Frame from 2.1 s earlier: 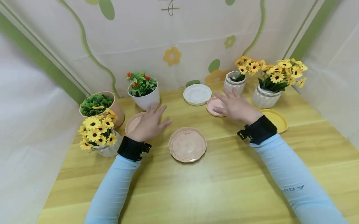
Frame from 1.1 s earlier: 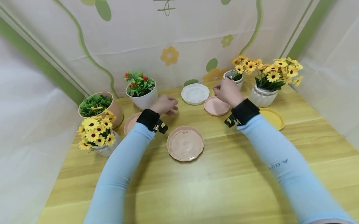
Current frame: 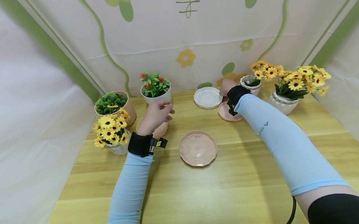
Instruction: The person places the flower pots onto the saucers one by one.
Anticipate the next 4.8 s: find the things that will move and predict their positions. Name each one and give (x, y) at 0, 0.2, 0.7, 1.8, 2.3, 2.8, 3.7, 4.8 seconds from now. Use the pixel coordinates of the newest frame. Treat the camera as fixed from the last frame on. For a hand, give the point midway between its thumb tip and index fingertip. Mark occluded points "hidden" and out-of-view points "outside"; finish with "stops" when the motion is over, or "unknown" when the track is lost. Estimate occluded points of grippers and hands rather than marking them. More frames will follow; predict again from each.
white saucer: (208, 98) (204, 98) (190, 101) (184, 106) (185, 106) (186, 106) (185, 106) (183, 111)
smooth white pot with red flowers: (156, 93) (156, 93) (156, 93) (156, 93) (157, 95) (158, 95) (164, 87) (179, 95)
left hand: (172, 103) (163, 99) (148, 94) (141, 92) (143, 93) (144, 92) (150, 85) (167, 91)
right hand: (225, 93) (222, 94) (207, 98) (199, 104) (199, 104) (199, 103) (199, 103) (195, 104)

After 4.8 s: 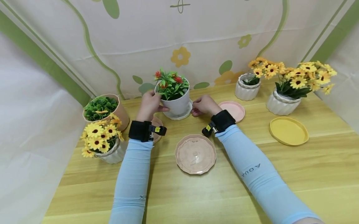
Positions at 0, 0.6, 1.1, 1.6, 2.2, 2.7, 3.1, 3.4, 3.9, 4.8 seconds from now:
white saucer: (178, 114) (179, 114) (179, 114) (179, 115) (179, 117) (183, 124) stops
left hand: (161, 93) (162, 95) (162, 95) (162, 93) (161, 92) (156, 90) (151, 89) (147, 90) (139, 86) (200, 120)
right hand: (192, 106) (192, 106) (191, 106) (192, 107) (193, 108) (194, 107) (196, 108) (199, 105) (227, 95) (256, 108)

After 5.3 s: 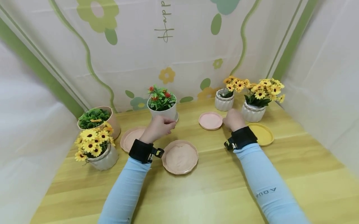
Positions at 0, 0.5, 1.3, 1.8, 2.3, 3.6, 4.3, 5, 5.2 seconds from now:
small pink saucer: (211, 121) (210, 118) (205, 113) (204, 110) (204, 112) stops
left hand: (175, 124) (176, 123) (176, 122) (176, 123) (177, 124) (193, 108) (194, 112) stops
right hand: (227, 122) (223, 118) (217, 112) (215, 110) (215, 112) (232, 100) (228, 97) unknown

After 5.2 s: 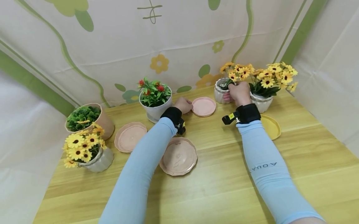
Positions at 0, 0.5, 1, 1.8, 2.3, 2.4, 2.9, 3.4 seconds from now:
small ribbed pot with orange-yellow flowers: (225, 88) (222, 87) (211, 91) (203, 98) stops
right hand: (233, 82) (232, 79) (222, 81) (212, 89) stops

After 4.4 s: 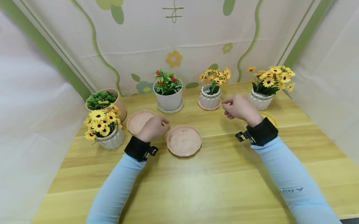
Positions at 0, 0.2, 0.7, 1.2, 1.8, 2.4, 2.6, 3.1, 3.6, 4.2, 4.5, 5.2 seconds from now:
large peach scalloped saucer: (184, 141) (184, 141) (185, 140) (192, 131) (214, 123) (217, 128) stops
large ribbed pot with yellow daisies: (263, 95) (263, 95) (263, 95) (263, 95) (263, 95) (263, 95) (263, 95) (262, 95) (261, 94) (261, 95) (259, 93) (242, 98)

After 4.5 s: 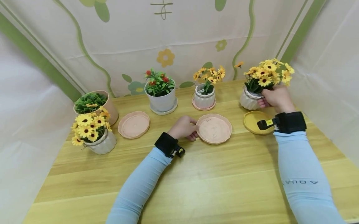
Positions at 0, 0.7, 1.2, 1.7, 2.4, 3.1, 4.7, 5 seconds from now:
large ribbed pot with yellow daisies: (254, 93) (236, 99) (222, 109) (216, 117) (214, 121) stops
left hand: (199, 126) (199, 126) (200, 126) (199, 126) (200, 125) (200, 125) (182, 123) (153, 111)
right hand: (266, 90) (248, 95) (235, 103) (228, 109) (224, 112) (223, 111) (230, 107) (239, 101)

